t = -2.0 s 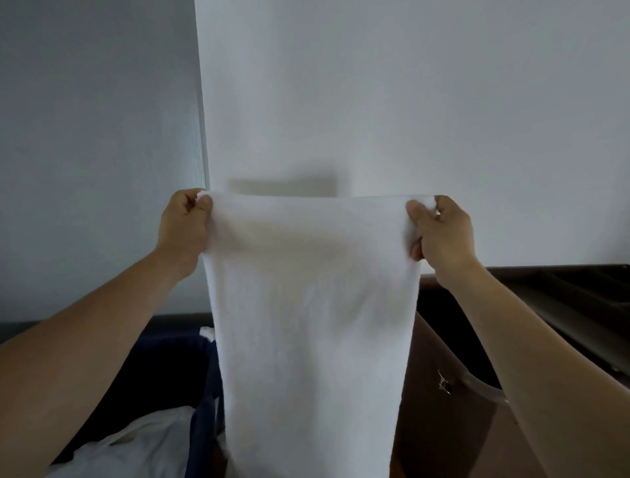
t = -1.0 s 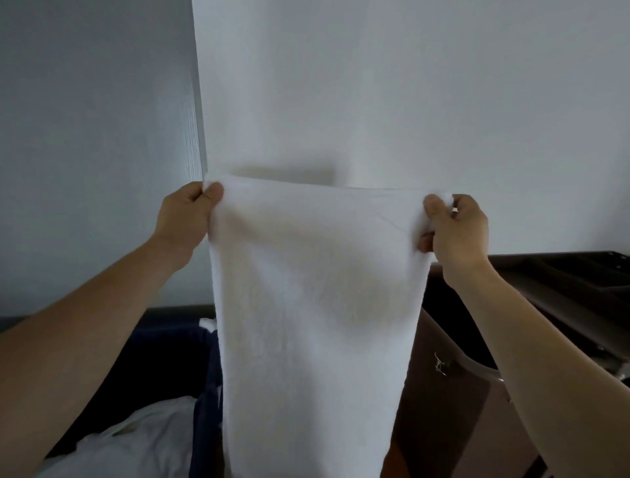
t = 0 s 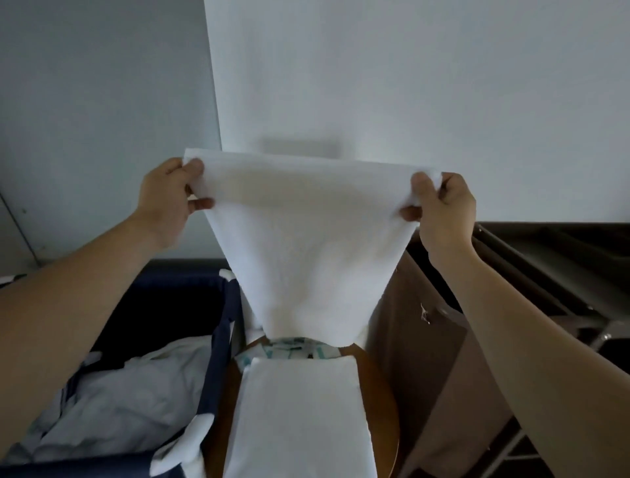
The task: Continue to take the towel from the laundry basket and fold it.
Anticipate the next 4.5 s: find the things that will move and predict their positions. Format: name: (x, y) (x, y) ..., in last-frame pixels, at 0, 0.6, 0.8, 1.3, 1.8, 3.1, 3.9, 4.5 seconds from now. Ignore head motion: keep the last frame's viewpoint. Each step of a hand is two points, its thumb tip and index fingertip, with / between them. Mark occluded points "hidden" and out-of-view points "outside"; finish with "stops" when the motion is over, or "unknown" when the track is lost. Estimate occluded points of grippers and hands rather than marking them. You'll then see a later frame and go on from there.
small white towel: (313, 246) (292, 463) (298, 445) (304, 451) (308, 424) (302, 425) (302, 422) (302, 407)
left hand: (199, 164)/(206, 168) (177, 424)/(186, 421) (207, 386)/(213, 384) (256, 380)/(254, 384) (255, 345)/(257, 351) (282, 421)/(274, 399) (243, 454)/(234, 457) (233, 444)/(225, 451)
right hand: (421, 173)/(423, 185) (396, 420)/(400, 436) (391, 391)/(396, 407) (353, 378)/(358, 382) (355, 355)/(355, 355) (316, 432)/(329, 407) (351, 453)/(371, 456) (338, 399)/(346, 392)

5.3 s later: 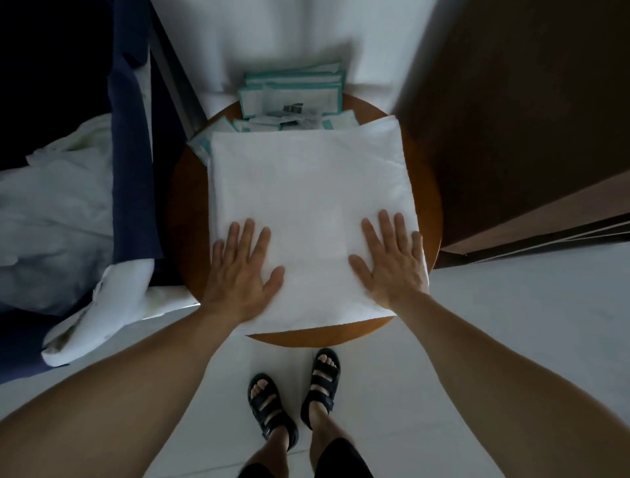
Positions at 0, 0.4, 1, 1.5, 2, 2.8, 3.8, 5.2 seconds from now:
small white towel: (313, 225) (323, 188) stops
large white towel: (57, 222) (57, 222) (57, 222) (57, 222) (13, 162) hidden hidden hidden
left hand: (280, 266)/(263, 229) (294, 200)/(275, 149) outside (7, 181)/outside (11, 181)/outside unknown
right hand: (355, 255)/(372, 217) (321, 197)/(338, 154) outside/(6, 50) (81, 204)/(96, 150) (44, 171)/(52, 152) unknown

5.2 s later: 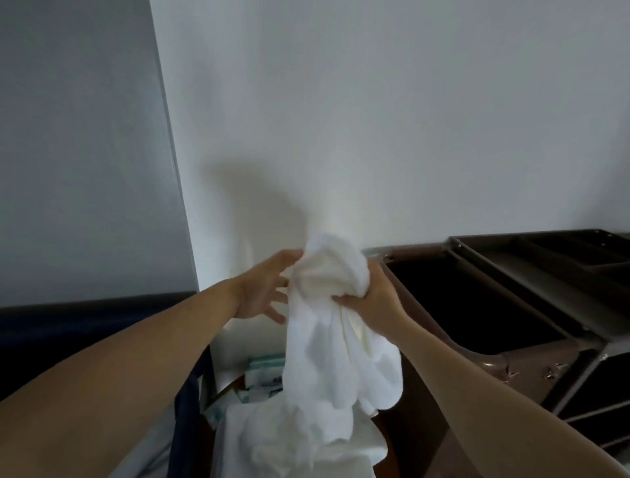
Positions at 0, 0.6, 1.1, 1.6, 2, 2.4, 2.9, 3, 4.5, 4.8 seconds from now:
large white towel: (330, 360) (297, 366) (307, 370) (304, 372) (323, 387) (323, 371) (328, 387) (337, 382) (307, 355) (293, 346)
left hand: (307, 259)/(313, 272) (301, 251)/(303, 252) (295, 260)/(301, 266) (313, 251)/(312, 263) (335, 330)/(329, 317) (298, 248)/(300, 260) (333, 309)/(322, 281) (329, 313)/(315, 279) (296, 230)/(302, 235) (255, 228)/(251, 231)
right hand: (332, 298)/(351, 266) (325, 324)/(332, 289) (342, 294)/(350, 309) (326, 302)/(338, 297) (346, 251)/(341, 269) (356, 278)/(352, 278) (322, 288)/(337, 283) (327, 273)/(339, 272) (328, 270)/(334, 284) (356, 272)/(365, 289)

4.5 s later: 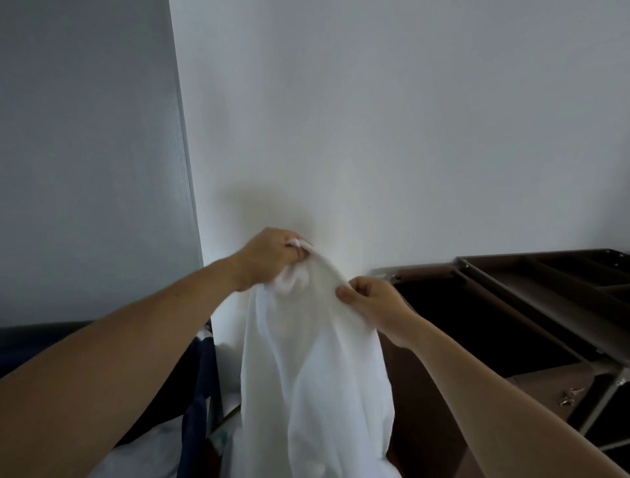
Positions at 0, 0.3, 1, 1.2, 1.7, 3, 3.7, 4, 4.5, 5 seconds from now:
large white towel: (315, 375) (301, 365) (307, 336) (315, 371) (318, 371) (349, 387) (314, 365) (335, 392) (332, 386) (317, 415)
left hand: (304, 252)/(310, 257) (265, 250)/(262, 253) (282, 180)/(270, 191) (320, 286)/(318, 258) (327, 236)/(324, 243) (318, 294)/(307, 300) (316, 249)/(300, 260) (362, 307)/(359, 304) (324, 279)/(297, 293) (320, 282)/(312, 295)
right hand: (335, 291)/(341, 304) (363, 292)/(371, 310) (360, 281)/(362, 290) (346, 257)/(355, 262) (342, 300)/(345, 301) (396, 298)/(385, 302) (407, 305)/(409, 318) (369, 282)/(354, 283) (385, 279)/(388, 292) (352, 301)/(352, 309)

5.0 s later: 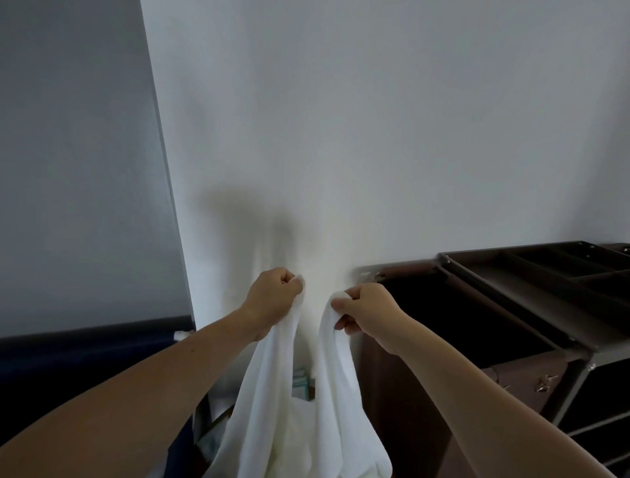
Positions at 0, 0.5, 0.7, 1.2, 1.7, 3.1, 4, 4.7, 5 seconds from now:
large white towel: (300, 414) (309, 395) (309, 395) (306, 380) (323, 289) (292, 326) (300, 349) (313, 373) (305, 381)
left hand: (300, 282)/(293, 295) (311, 273)/(319, 293) (313, 276)/(329, 287) (319, 257)/(325, 273) (287, 90)/(287, 115) (294, 150)/(292, 171) (262, 179)/(267, 190) (247, 237)/(266, 242) (313, 279)/(334, 283)
right hand: (333, 300)/(333, 307) (323, 279)/(321, 278) (310, 275)/(310, 272) (326, 247)/(321, 269) (320, 163)/(333, 156) (316, 285)/(331, 301) (363, 335)/(364, 337) (355, 276)/(346, 276) (326, 273)/(323, 273)

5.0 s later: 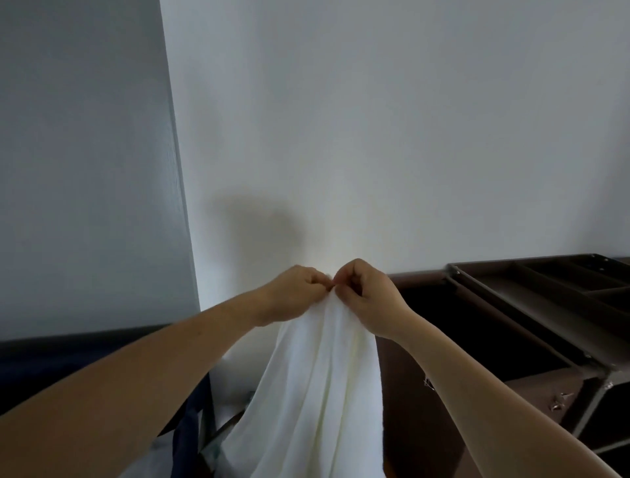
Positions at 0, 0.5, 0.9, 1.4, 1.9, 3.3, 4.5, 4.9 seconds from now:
large white towel: (317, 394) (314, 369) (316, 371) (307, 375) (310, 363) (344, 403) (309, 361) (293, 343)
left hand: (326, 290)/(347, 295) (329, 246)/(319, 251) (321, 217)/(311, 223) (304, 219)/(291, 226) (262, 238)/(249, 249) (351, 281)/(347, 274) (308, 215)/(310, 206) (292, 187)/(296, 173)
right hand: (339, 285)/(336, 284) (341, 309)/(353, 294) (366, 304)/(358, 297) (349, 334)/(359, 346) (421, 338)/(426, 351) (370, 292)/(368, 277) (357, 348)/(353, 326) (366, 369)/(359, 348)

